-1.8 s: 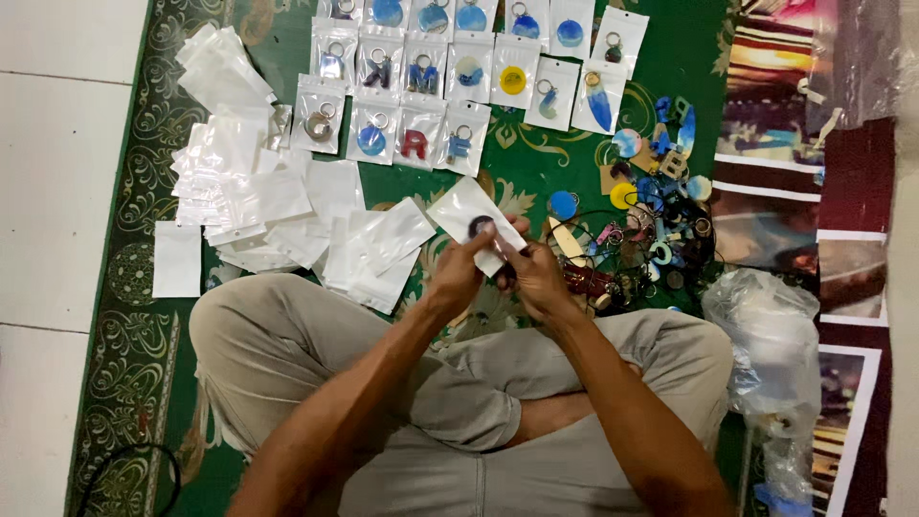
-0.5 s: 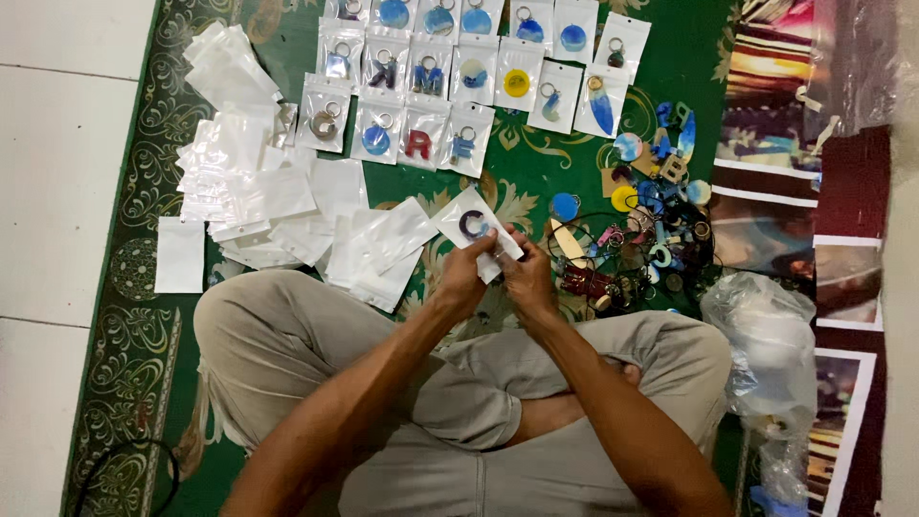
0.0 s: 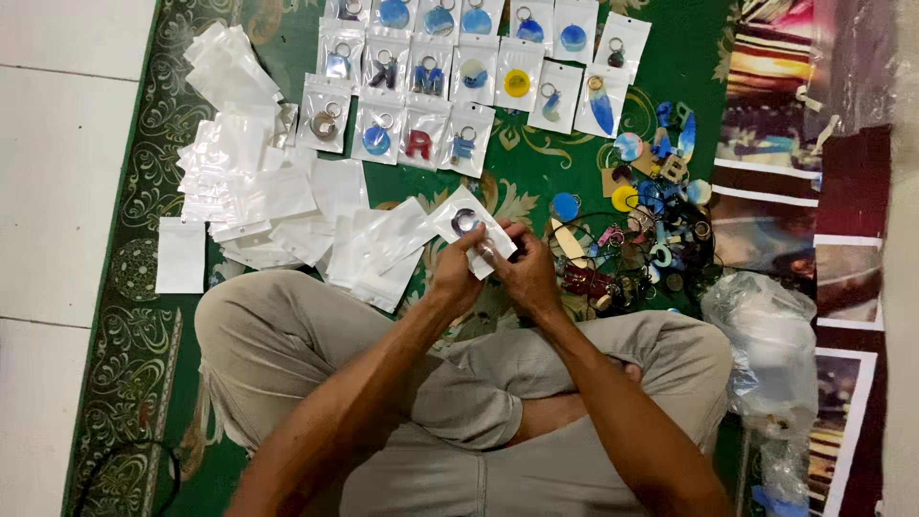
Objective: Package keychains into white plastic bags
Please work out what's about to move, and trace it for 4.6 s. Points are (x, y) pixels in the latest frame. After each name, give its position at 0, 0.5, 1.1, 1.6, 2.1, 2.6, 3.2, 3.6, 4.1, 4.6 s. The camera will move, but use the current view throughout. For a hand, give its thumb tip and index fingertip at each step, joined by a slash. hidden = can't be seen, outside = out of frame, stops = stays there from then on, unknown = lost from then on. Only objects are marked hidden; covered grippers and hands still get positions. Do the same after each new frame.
white bag with dark letter C keychain: (471, 230) (467, 224) (509, 231) (512, 254) (505, 249) (503, 260) (494, 245) (515, 208) (519, 137) (507, 137)
left hand: (488, 216)/(503, 222) (481, 215)/(501, 206) (505, 240)/(497, 238) (519, 229)/(520, 242) (503, 220)/(504, 219) (495, 228)/(497, 234) (477, 205)/(485, 235) (474, 202)/(463, 199) (423, 238)/(406, 209) (417, 214)/(412, 200)
right hand: (475, 243)/(496, 244) (490, 238)/(495, 239) (540, 213)/(543, 220) (523, 221)/(525, 227) (518, 224)/(524, 233) (507, 231)/(519, 244) (514, 212)/(516, 232) (517, 223)/(522, 225) (529, 153)/(531, 152) (517, 158)/(533, 152)

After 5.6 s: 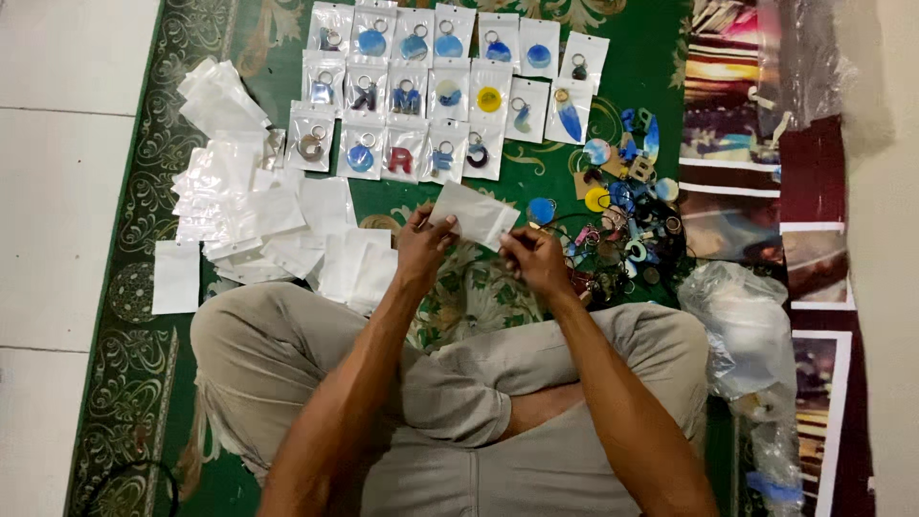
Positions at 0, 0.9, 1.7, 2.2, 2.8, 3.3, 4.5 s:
white plastic bag: (474, 215) (483, 229) (473, 221) (467, 218) (458, 212) (462, 222) (444, 216)
round blue keychain: (540, 211) (540, 211) (540, 211) (540, 211) (540, 211) (540, 211) (516, 206)
left hand: (446, 217)/(436, 206) (475, 235)/(464, 223) (492, 234)/(483, 251) (489, 222)/(476, 230) (481, 215)/(479, 214) (503, 240)/(481, 218) (475, 224)/(466, 226)
right hand: (501, 238)/(503, 242) (510, 223)/(514, 223) (498, 229)/(507, 247) (496, 232)/(500, 235) (492, 235)/(497, 222) (497, 232)/(499, 235) (526, 207)/(528, 206)

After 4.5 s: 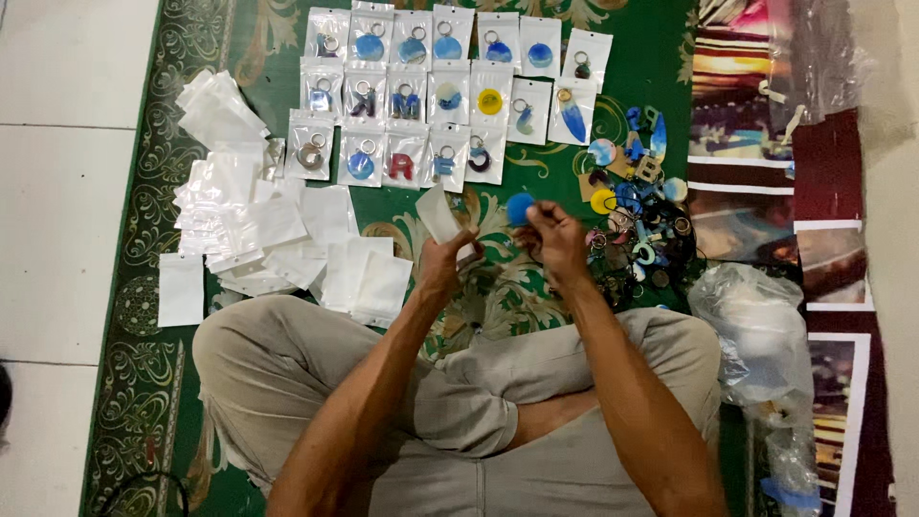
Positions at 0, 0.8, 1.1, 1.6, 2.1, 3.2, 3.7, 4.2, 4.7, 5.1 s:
white plastic bag: (447, 223) (443, 219) (439, 217) (442, 216) (441, 216) (443, 219) (445, 219) (438, 219) (437, 219) (427, 218)
round blue keychain: (520, 210) (488, 226) (488, 227) (492, 230) (489, 227) (490, 226) (492, 228) (486, 230) stops
left hand: (478, 229)/(469, 231) (480, 224)/(470, 221) (477, 222)/(469, 219) (481, 225)/(468, 221) (483, 222)/(471, 222) (481, 231)/(472, 218) (482, 237)/(469, 220) (482, 225)/(457, 211) (479, 231)/(464, 219) (468, 223)/(458, 212)
right hand: (530, 212)/(532, 209) (509, 230)/(501, 237) (501, 240)/(501, 239) (490, 248)/(499, 228) (502, 229)/(501, 227) (493, 242)/(484, 229) (503, 230)/(505, 213) (492, 243)/(496, 217) (497, 244)/(497, 238) (498, 243)/(495, 219)

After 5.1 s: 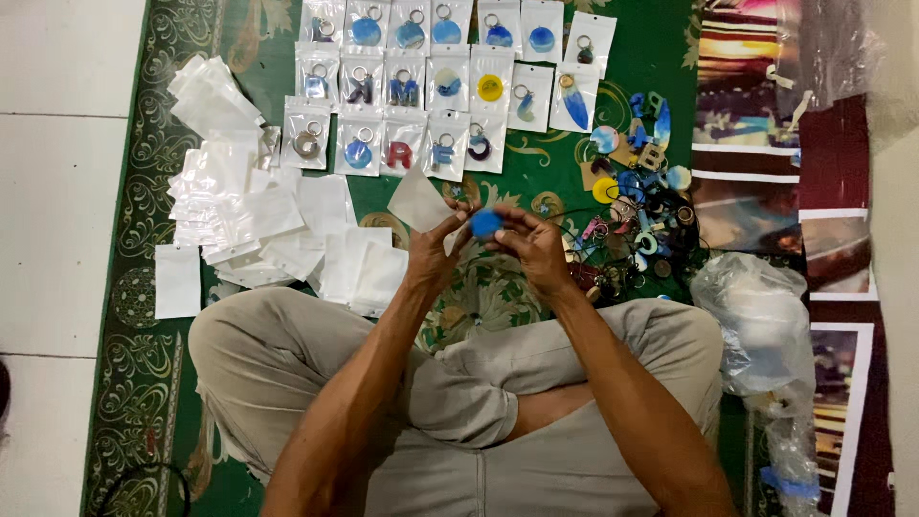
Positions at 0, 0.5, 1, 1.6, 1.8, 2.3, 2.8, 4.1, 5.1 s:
white plastic bag: (427, 208) (423, 206) (423, 209) (442, 213) (443, 215) (446, 212) (442, 213) (433, 214) (463, 224)
round blue keychain: (484, 224) (483, 222) (489, 229) (476, 235) (476, 233) (462, 225) (461, 223) (439, 217) (463, 223)
left hand: (469, 213)/(458, 202) (466, 210)/(455, 199) (453, 203)/(464, 196) (477, 212)/(475, 203) (476, 212)/(476, 205) (475, 217)/(483, 212) (477, 213)/(487, 213) (456, 210)/(473, 209) (508, 218)/(493, 242)
right hand: (499, 233)/(496, 210) (500, 229)/(494, 208) (498, 234)/(500, 221) (477, 240)/(484, 246) (478, 242)/(478, 251) (471, 249)/(467, 249) (475, 244)/(475, 242) (472, 246)/(478, 236) (484, 235)/(490, 232)

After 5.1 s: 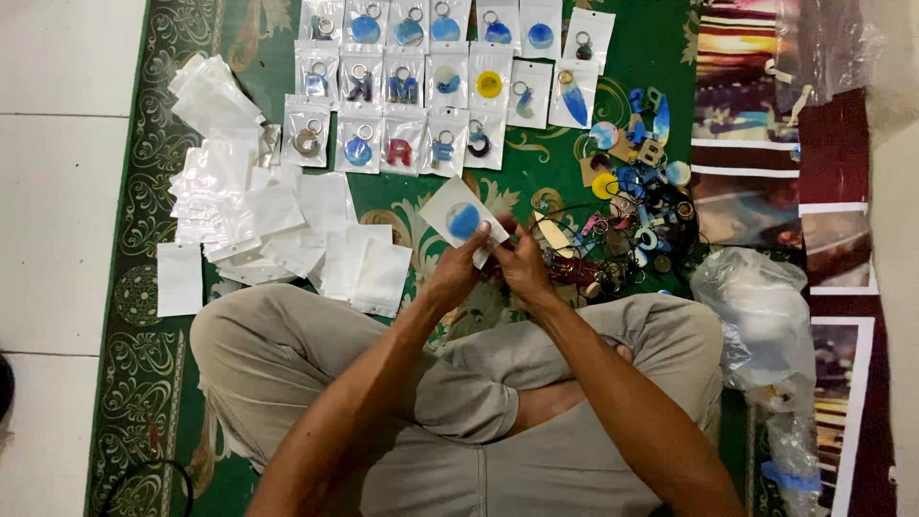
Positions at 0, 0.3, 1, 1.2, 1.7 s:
left hand: (507, 215)/(493, 239) (476, 204)/(498, 238) (488, 222)/(491, 226) (486, 224)/(489, 230) (489, 230)/(480, 211)
right hand: (483, 232)/(490, 229) (485, 228)/(486, 232) (488, 232)/(503, 231) (487, 231)/(501, 228) (494, 228)/(508, 232)

